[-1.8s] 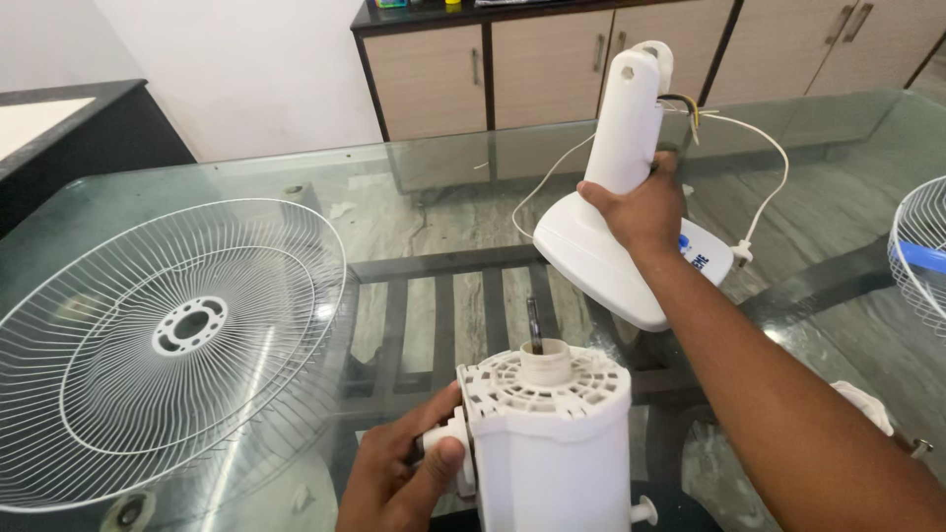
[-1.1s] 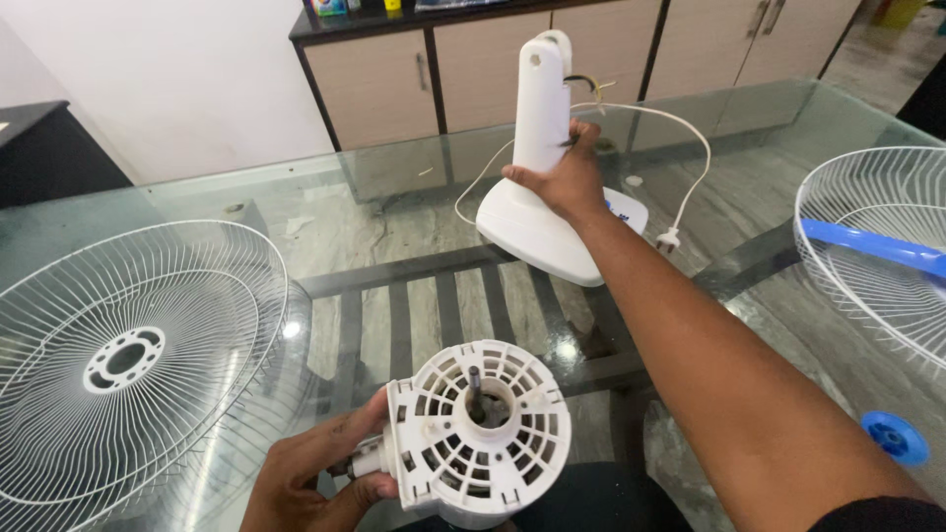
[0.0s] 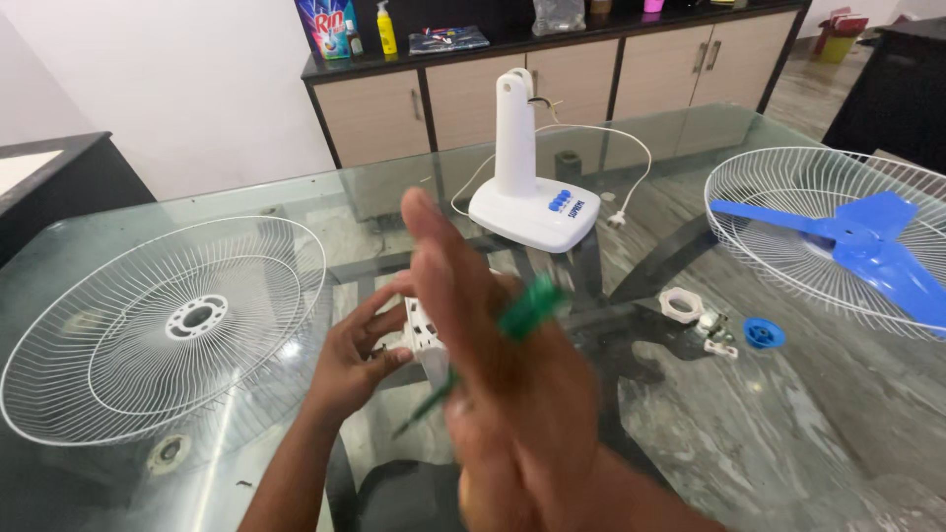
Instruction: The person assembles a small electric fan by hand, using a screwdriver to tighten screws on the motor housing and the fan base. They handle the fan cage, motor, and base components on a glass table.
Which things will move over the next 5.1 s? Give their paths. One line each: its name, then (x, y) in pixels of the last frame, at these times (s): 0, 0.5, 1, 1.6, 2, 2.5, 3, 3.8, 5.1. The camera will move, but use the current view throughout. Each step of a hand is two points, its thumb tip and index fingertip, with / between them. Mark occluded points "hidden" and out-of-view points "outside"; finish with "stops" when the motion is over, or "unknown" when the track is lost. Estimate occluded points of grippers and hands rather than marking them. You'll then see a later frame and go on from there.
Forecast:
white fan motor housing: (426, 337) (476, 349) (484, 353) (473, 353) (476, 352) (454, 301) (485, 376) (472, 345) (446, 357)
green screwdriver: (495, 340) (474, 235) (470, 234) (474, 245) (487, 254) (415, 271) (400, 254) hidden (440, 243)
left hand: (408, 356)/(396, 287) (411, 366)/(414, 310) (412, 365)/(420, 309) (410, 370)/(418, 309) (412, 370)/(419, 307) (385, 377)/(385, 324) (396, 374)/(388, 327) (467, 359)/(462, 311) (434, 389)/(426, 337)
right hand: (473, 408)/(444, 278) (465, 262)/(426, 164) (472, 277)/(434, 189) (470, 283)/(429, 206) (482, 282)/(449, 224) (429, 324)/(426, 298) (387, 313)/(411, 303) (400, 318)/(422, 312) (438, 290)/(448, 282)

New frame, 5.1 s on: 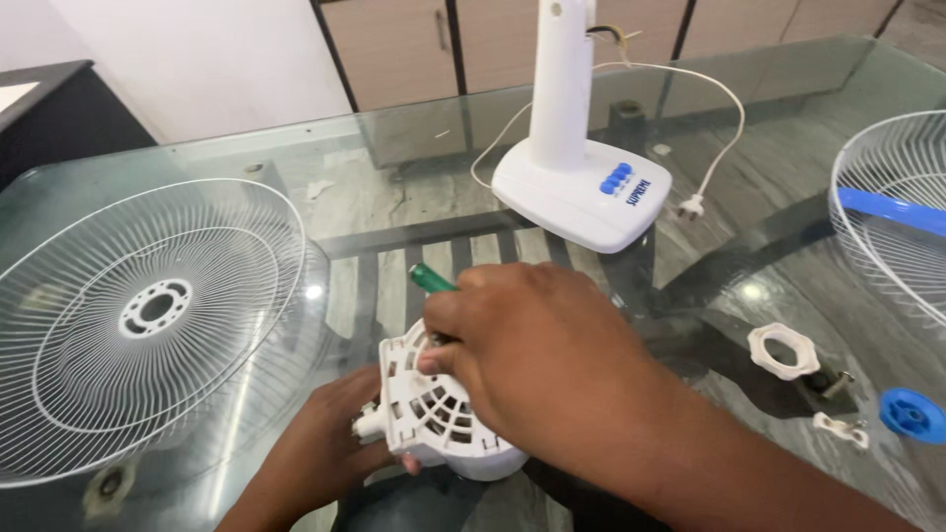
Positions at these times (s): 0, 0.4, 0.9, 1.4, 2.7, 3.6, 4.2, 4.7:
white fan motor housing: (446, 411) (465, 403) (480, 386) (473, 390) (462, 383) (459, 386) (467, 381) (467, 382)
green screwdriver: (435, 282) (453, 271) (499, 223) (496, 279) (481, 274) stops
left hand: (426, 461)/(421, 377) (423, 459)/(406, 373) (415, 453)/(408, 378) (419, 455)/(410, 388) (404, 412)/(409, 373) (292, 435)/(391, 337) (404, 433)/(402, 369) (425, 458)/(397, 340)
right hand: (425, 363)/(445, 344) (442, 351)/(462, 332) (476, 292)/(487, 281) (469, 354)/(511, 347) (499, 340)/(482, 315) (469, 339)/(514, 328) (468, 347)/(504, 332) (477, 340)/(510, 330)

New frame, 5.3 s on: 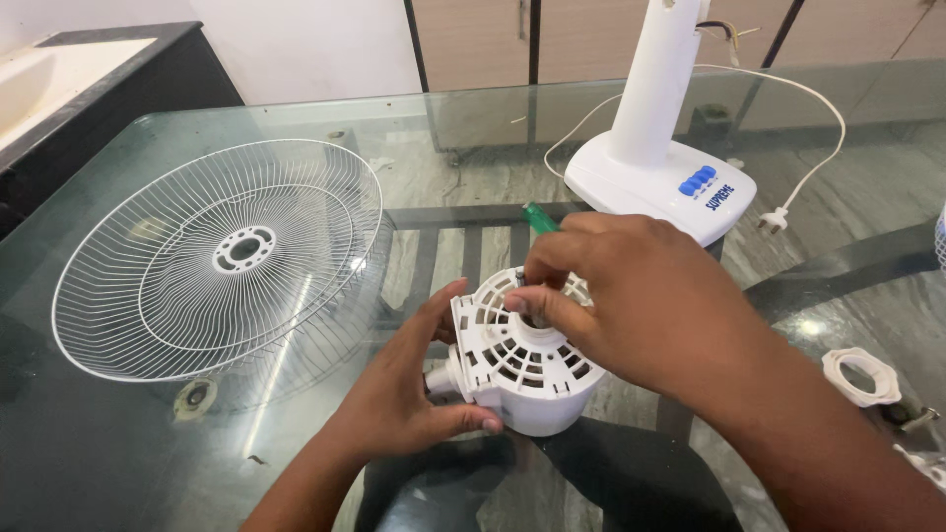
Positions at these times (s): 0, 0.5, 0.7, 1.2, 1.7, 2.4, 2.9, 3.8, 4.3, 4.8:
white fan motor housing: (525, 355) (534, 348) (542, 351) (540, 359) (542, 358) (565, 353) (575, 358) (529, 362) (523, 338) (479, 392)
green screwdriver: (541, 222) (599, 247) (608, 245) (611, 253) (614, 255) (647, 268) (649, 262) (749, 253) (709, 225) (615, 229)
left hand: (497, 436)/(460, 285) (449, 405)/(456, 353) (450, 388)/(459, 304) (435, 426)/(453, 319) (429, 421)/(450, 318) (460, 442)/(474, 336) (471, 469)/(478, 352) (406, 313)/(407, 264) (552, 391)/(474, 255) (389, 408)/(423, 273)
right hand: (504, 305)/(542, 288) (578, 376)/(609, 292) (581, 372)/(609, 292) (589, 374)/(610, 298) (586, 376)/(604, 295) (630, 397)/(640, 303) (643, 396)/(633, 301) (716, 310)/(707, 267) (725, 283)/(660, 184) (608, 272)/(590, 130)

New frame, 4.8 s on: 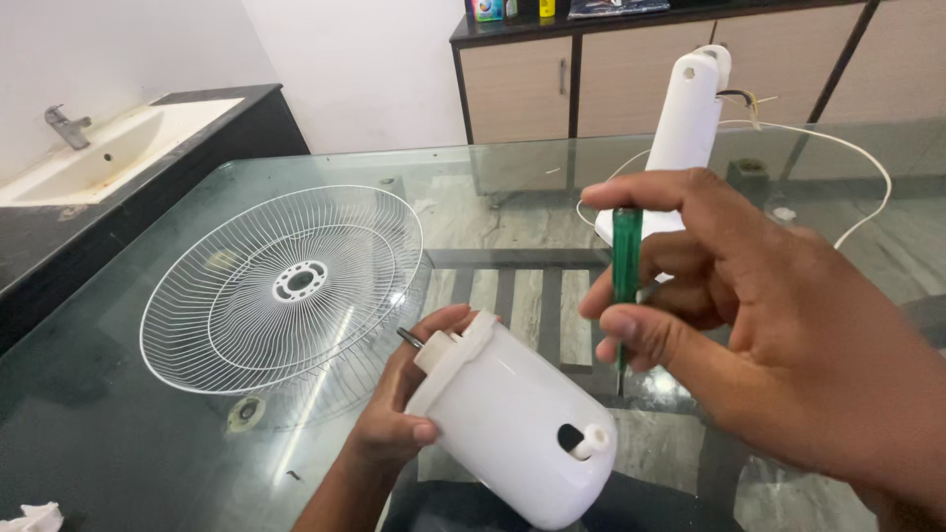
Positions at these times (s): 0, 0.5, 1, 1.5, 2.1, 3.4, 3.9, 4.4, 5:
white fan motor housing: (510, 421) (443, 432) (445, 440) (443, 432) (407, 460) (431, 420) (428, 436) (442, 452) (450, 455)
green screwdriver: (625, 281) (550, 389) (547, 419) (570, 384) (524, 496) (539, 380) (517, 412) (523, 436) (551, 438)
left hand: (431, 426)/(466, 312) (332, 447)/(395, 338) (335, 458)/(398, 337) (340, 452)/(395, 337) (299, 489)/(366, 355) (339, 456)/(373, 336) (333, 463)/(381, 340) (344, 463)/(411, 343) (363, 472)/(429, 354)
right hand: (618, 316)/(605, 202) (546, 428)/(526, 312) (531, 459)/(500, 324) (590, 429)/(553, 322) outside/(494, 396) (564, 480)/(567, 453) (520, 525)/(557, 479) outside/(564, 501) outside/(593, 507)

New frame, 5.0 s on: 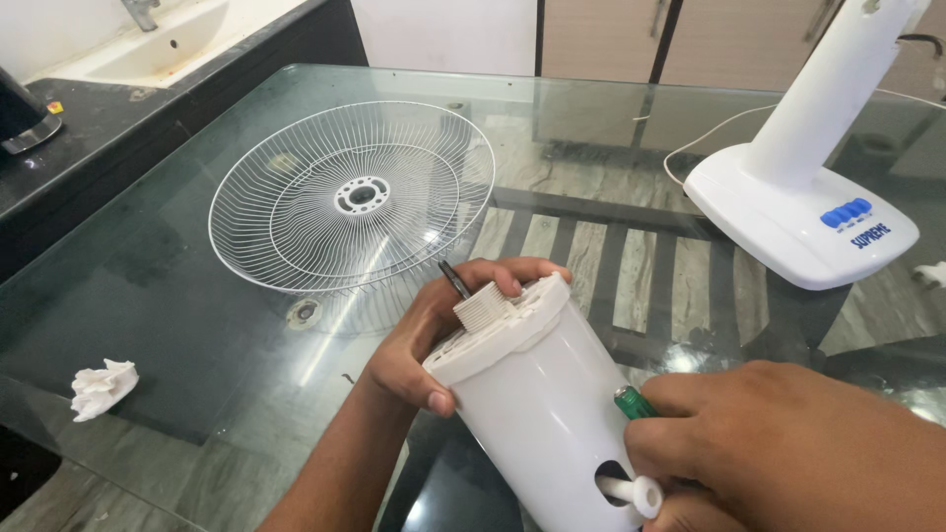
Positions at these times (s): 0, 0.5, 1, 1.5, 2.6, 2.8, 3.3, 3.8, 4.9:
white fan base with stand and dark underside: (786, 177) (786, 177) (786, 177) (786, 177) (786, 177) (786, 177) (786, 177) (784, 171) (680, 305)
white fan motor housing: (535, 402) (551, 331) (543, 247) (558, 123) (536, 111) stops
green screwdriver: (634, 403) (681, 333) (676, 285) hidden (707, 229) (752, 239) (848, 223) hidden hidden
left hand: (447, 403)/(519, 290) (513, 367)/(515, 265) (564, 235)/(520, 181) (595, 104)/(546, 71) (577, 269)/(557, 210) (565, 259)/(551, 212) (597, 289)/(607, 252) (584, 281)/(596, 248) (608, 274)/(595, 223)
right hand: (661, 524)/(671, 483) (659, 377)/(670, 355) (686, 236)/(676, 245) (702, 223)/(673, 248) (726, 241)/(724, 207) (741, 240)/(770, 212) (811, 198)/(822, 195) (757, 140)/(798, 131) (738, 203)/(641, 229)

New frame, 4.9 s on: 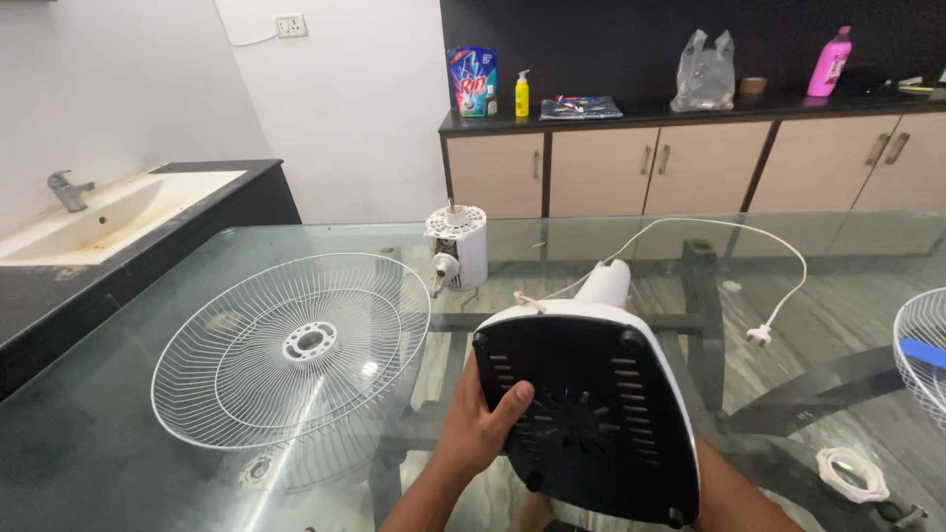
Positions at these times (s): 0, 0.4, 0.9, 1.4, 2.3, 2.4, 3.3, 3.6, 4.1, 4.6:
white fan base with stand and dark underside: (588, 396) (565, 428) (541, 409) (545, 410) (541, 422) (539, 424) (548, 416) (549, 419) (552, 420) (559, 424)
green screwdriver: hidden hidden (626, 344) (661, 286) (539, 398) (539, 400) (535, 406) (534, 403) (539, 412) (543, 416)
left hand: (533, 381)/(517, 340) (510, 396)/(496, 344) (473, 377)/(475, 344) (489, 384)/(487, 345) (497, 399)/(464, 336) (498, 398)/(465, 336) (512, 400)/(475, 342) (515, 402)/(475, 343) (518, 404)/(478, 345) (527, 412)/(485, 347)
right hand: (608, 312)/(551, 340) (583, 372)/(539, 409) (635, 304)/(596, 335) (641, 310)/(647, 320) (535, 407)/(546, 393) (534, 410)/(546, 396) (523, 422)/(543, 400) (527, 419)/(544, 397) (531, 431)/(538, 400) (524, 423)/(547, 402)

